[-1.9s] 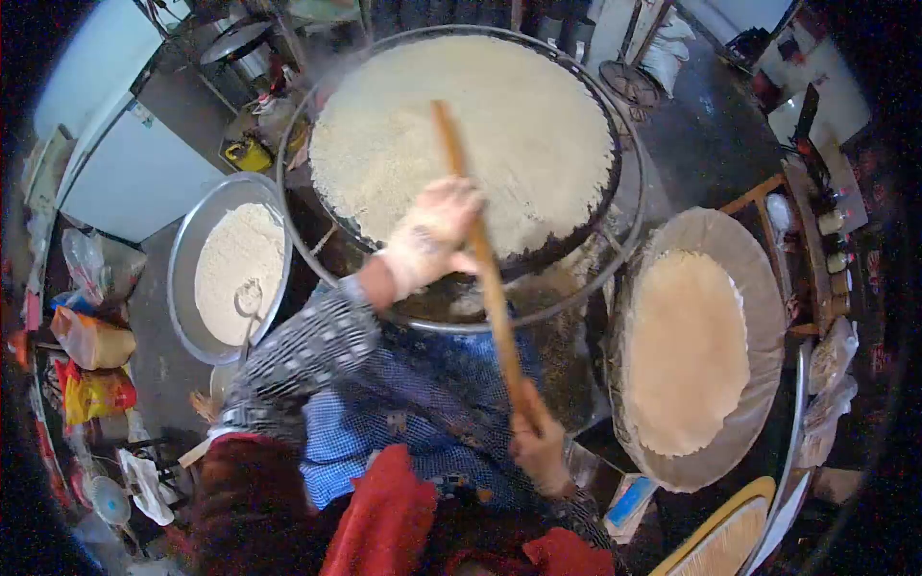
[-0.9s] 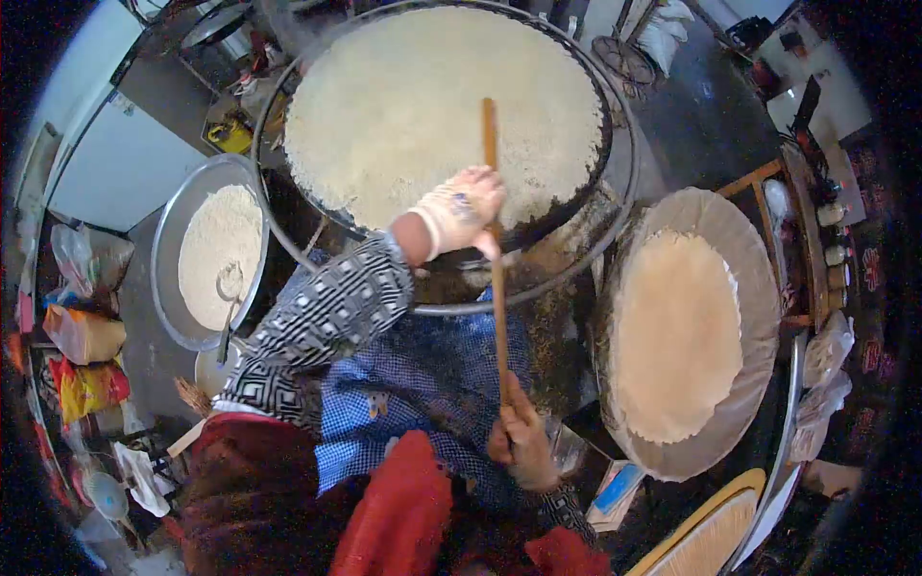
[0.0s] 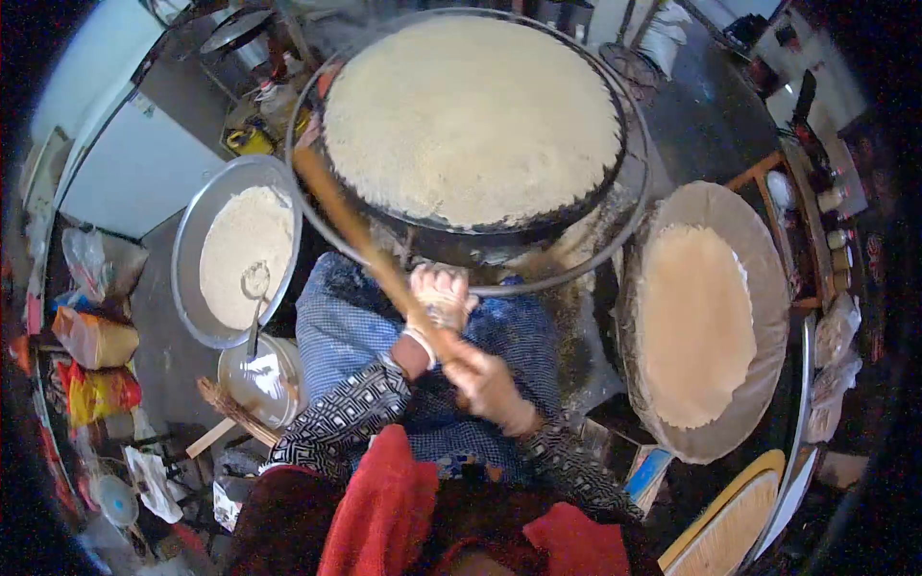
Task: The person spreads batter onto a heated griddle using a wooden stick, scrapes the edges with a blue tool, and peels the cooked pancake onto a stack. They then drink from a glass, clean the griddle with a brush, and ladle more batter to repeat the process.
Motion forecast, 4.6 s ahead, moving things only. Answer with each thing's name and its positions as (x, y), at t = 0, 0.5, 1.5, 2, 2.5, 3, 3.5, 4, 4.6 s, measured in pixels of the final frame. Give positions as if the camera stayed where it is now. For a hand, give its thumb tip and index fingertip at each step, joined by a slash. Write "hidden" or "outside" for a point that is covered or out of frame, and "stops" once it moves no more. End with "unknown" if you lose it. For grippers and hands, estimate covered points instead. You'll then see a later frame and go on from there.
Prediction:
long flat wooden stick: (389, 274) (588, 269) (440, 264) (491, 260) (391, 234) (437, 252) (583, 239) (457, 192) (598, 255)
left hand: (468, 307)/(457, 286) (576, 252)/(595, 201) (427, 258)/(421, 189) (478, 257)/(487, 200) (365, 271)/(358, 249) (483, 346)/(479, 298) (572, 216)/(580, 173) (440, 170)/(434, 133) (589, 243)/(594, 181)
right hand: (455, 366)/(452, 339) (585, 393)/(585, 367) (496, 393)/(496, 362) (524, 390)/(520, 364) (462, 336)/(459, 307) (504, 386)/(508, 351) (594, 357)/(587, 334) (512, 303)/(500, 277) (569, 393)/(582, 366)

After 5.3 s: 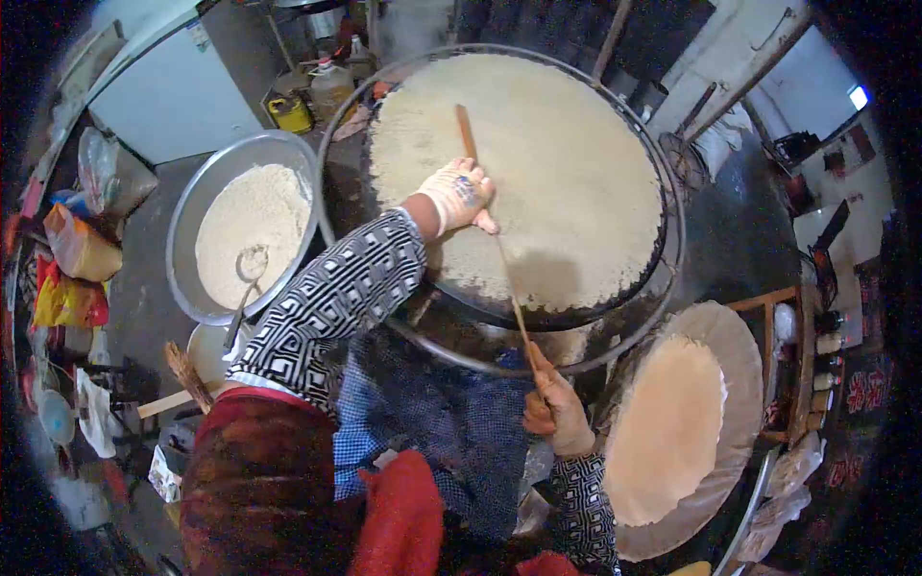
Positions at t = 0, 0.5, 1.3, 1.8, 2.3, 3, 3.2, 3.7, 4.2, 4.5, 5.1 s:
long flat wooden stick: (500, 245) (457, 274) (442, 348) (519, 321) (395, 308) (557, 242) (477, 219) (448, 285) (517, 304) (304, 395) (219, 485)
left hand: (493, 233)/(480, 191) (359, 295)/(362, 257) (462, 446)/(476, 391) (517, 314)/(536, 263) (412, 309)/(413, 236) (553, 223)/(556, 188) (470, 192)/(470, 151) (350, 279)/(358, 243) (452, 370)/(447, 356) (438, 459)/(436, 450) (411, 417)/(418, 399)
right hand: (542, 378)/(532, 348) (500, 413)/(509, 382) (494, 492)/(502, 466) (521, 460)/(517, 428) (451, 443)/(465, 414) (565, 351)/(562, 329) (494, 320)/(497, 296) (502, 405)/(506, 385) (515, 424)/(520, 409) (402, 489)/(400, 459) (330, 505)/(335, 483)

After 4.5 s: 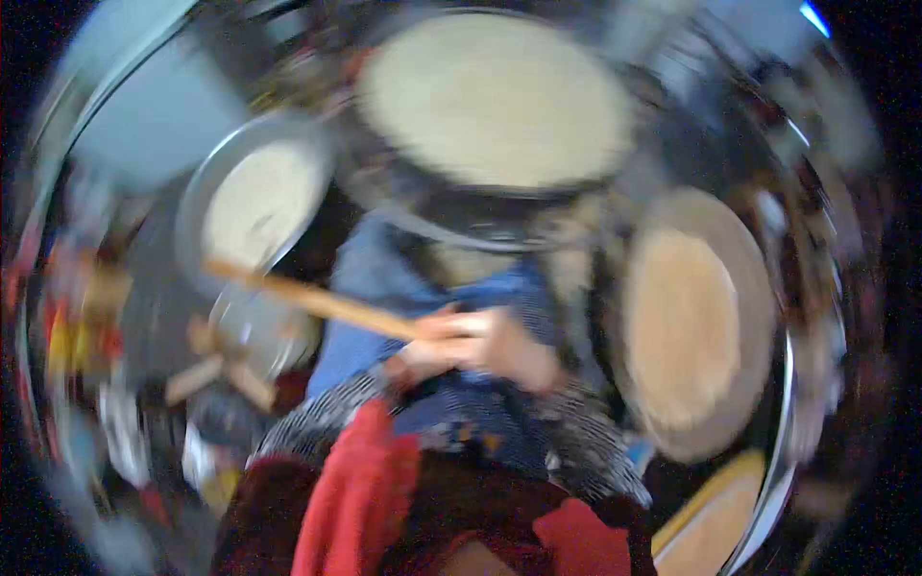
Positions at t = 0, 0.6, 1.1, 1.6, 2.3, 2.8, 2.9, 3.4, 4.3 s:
long flat wooden stick: (331, 305) (248, 423) (256, 401) (264, 379) stops
blue scraper: (637, 456) (637, 456) (638, 455) (616, 383) (453, 191) (478, 192) (481, 193) (463, 184) (463, 178)
left hand: (469, 345)/(466, 340) (435, 326)/(439, 307) (470, 326)/(465, 321) (460, 320)/(454, 317) (318, 159)/(319, 132) (347, 197)/(344, 193) (380, 219)/(377, 218) (452, 327)/(442, 320) (342, 250)/(347, 217)
right hand: (440, 352)/(432, 325) (370, 382)/(373, 363) (614, 456)/(640, 467) (594, 397)/(597, 393) (483, 194)/(474, 177) (500, 188)/(499, 182) (503, 187)/(500, 180) (488, 178)/(486, 174) (496, 177)/(487, 170)

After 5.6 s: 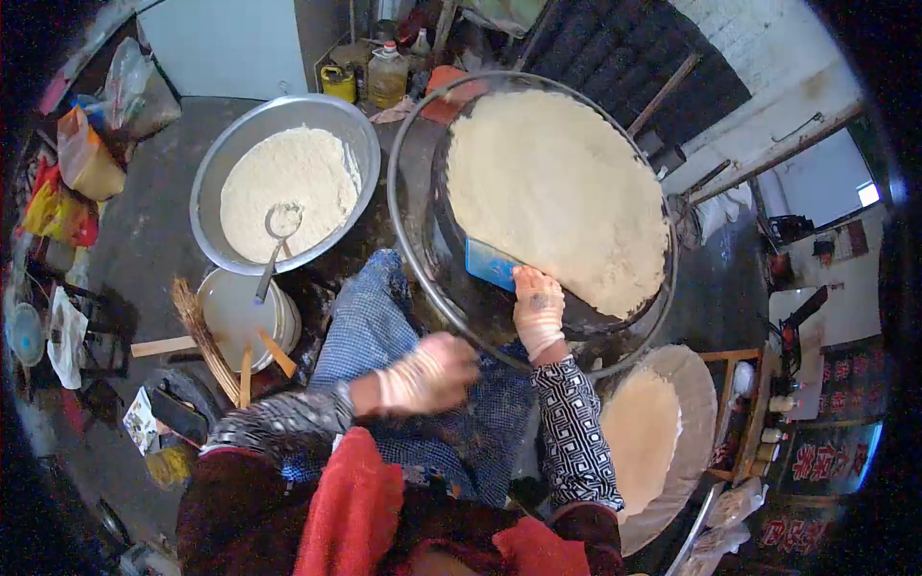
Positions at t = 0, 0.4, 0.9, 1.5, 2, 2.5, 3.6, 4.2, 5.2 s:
large thin pancake: (559, 199) (564, 187) (574, 188) (578, 189) (575, 188) (588, 194) (591, 216) (574, 195) (589, 231)
round rotating griddle with metal ring: (540, 216) (540, 216) (544, 209) (546, 202) (543, 204) (541, 225) (541, 225) (541, 225) (567, 243)
blue scraper: (497, 268) (483, 207) (481, 174) (488, 164) (488, 164) (495, 162) (519, 155) hidden (526, 554)
left hand: (457, 393)/(473, 372) (386, 175)/(387, 150) (490, 360)/(478, 350) (461, 364)/(468, 350) (401, 239)/(407, 216) (442, 404)/(443, 386) (395, 323)/(383, 282) (402, 330)/(390, 289) (425, 323)/(425, 289)
right hand: (521, 284)/(518, 270) (505, 231)/(505, 218) (501, 197)/(502, 192) (504, 187)/(508, 183) (503, 188)/(508, 182) (511, 185)/(509, 185) (529, 171)/(532, 171) (621, 257)/(627, 247) (527, 537)/(539, 544)

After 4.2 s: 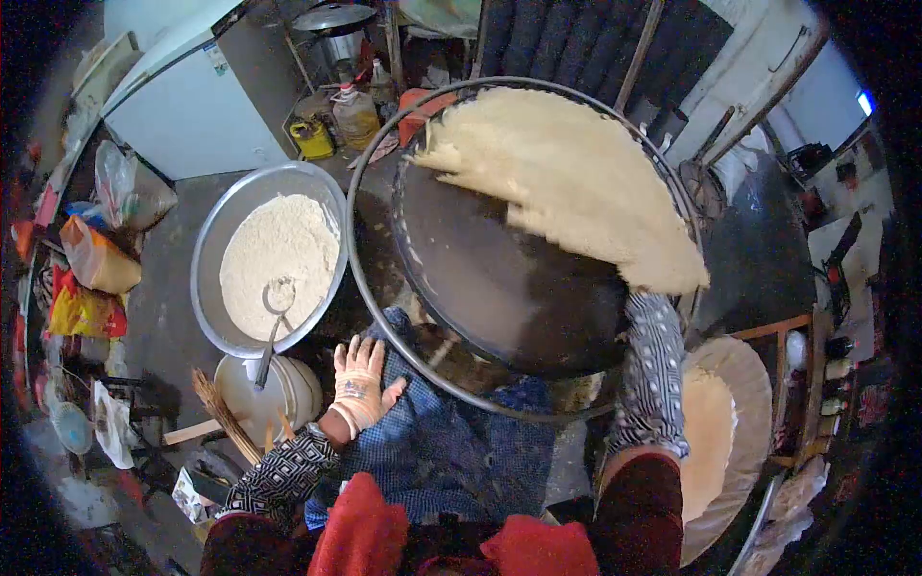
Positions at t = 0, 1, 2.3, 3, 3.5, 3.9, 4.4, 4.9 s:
large thin pancake: (569, 180) (597, 217) (560, 177) (578, 203) (603, 258) (660, 338) (791, 395) (698, 457)
round rotating griddle with metal ring: (533, 242) (577, 240) (543, 226) (543, 226) (543, 226) (545, 208) stops
left hand: (403, 382)/(380, 339) (422, 372)/(415, 333) (519, 258)/(531, 235) (514, 273)/(510, 227) (502, 314)/(514, 285) (455, 355)/(454, 336) (445, 364)/(437, 340) (413, 342)/(416, 315)
right hand: (643, 237)/(647, 223) (595, 573)/outside (638, 278)/(644, 279) (635, 379)/(625, 368) (631, 343)/(622, 340) (779, 398)/(770, 384) (811, 407)/(815, 403) (635, 478)/(636, 478)

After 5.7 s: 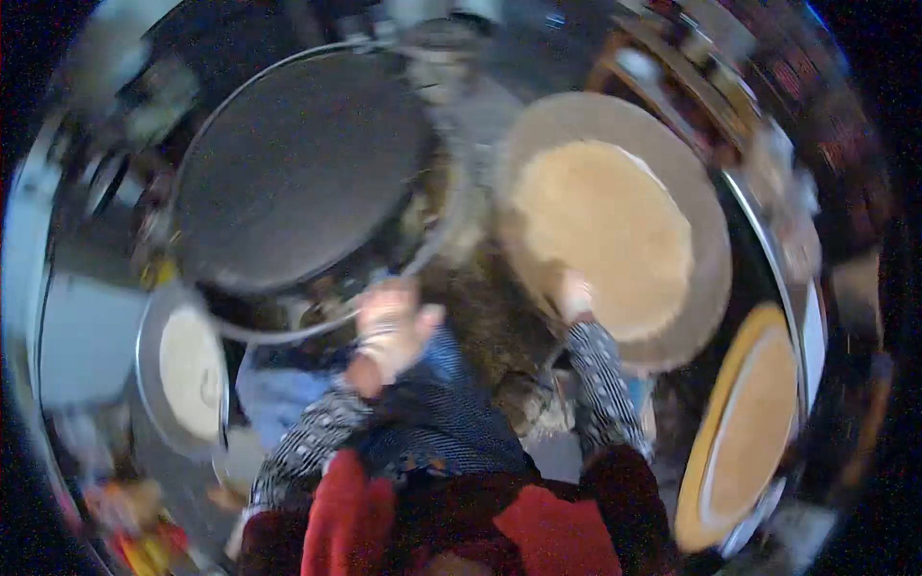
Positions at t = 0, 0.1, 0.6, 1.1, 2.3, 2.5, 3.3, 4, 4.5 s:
short flat wooden spreader: hidden hidden (237, 487) (231, 465) (263, 462) stops
left hand: (434, 319)/(413, 306) (470, 367)/(457, 341) (282, 521)/(275, 518) (255, 504)/(238, 502) outside outside outside outside outside
right hand: (550, 280)/(557, 286) (524, 276)/(528, 281) (255, 476)/(252, 467) (232, 456)/(230, 451) (350, 292)/(345, 272) (331, 301)/(328, 282) (354, 315)/(371, 292) (355, 329)/(361, 304) (362, 322)/(369, 301)

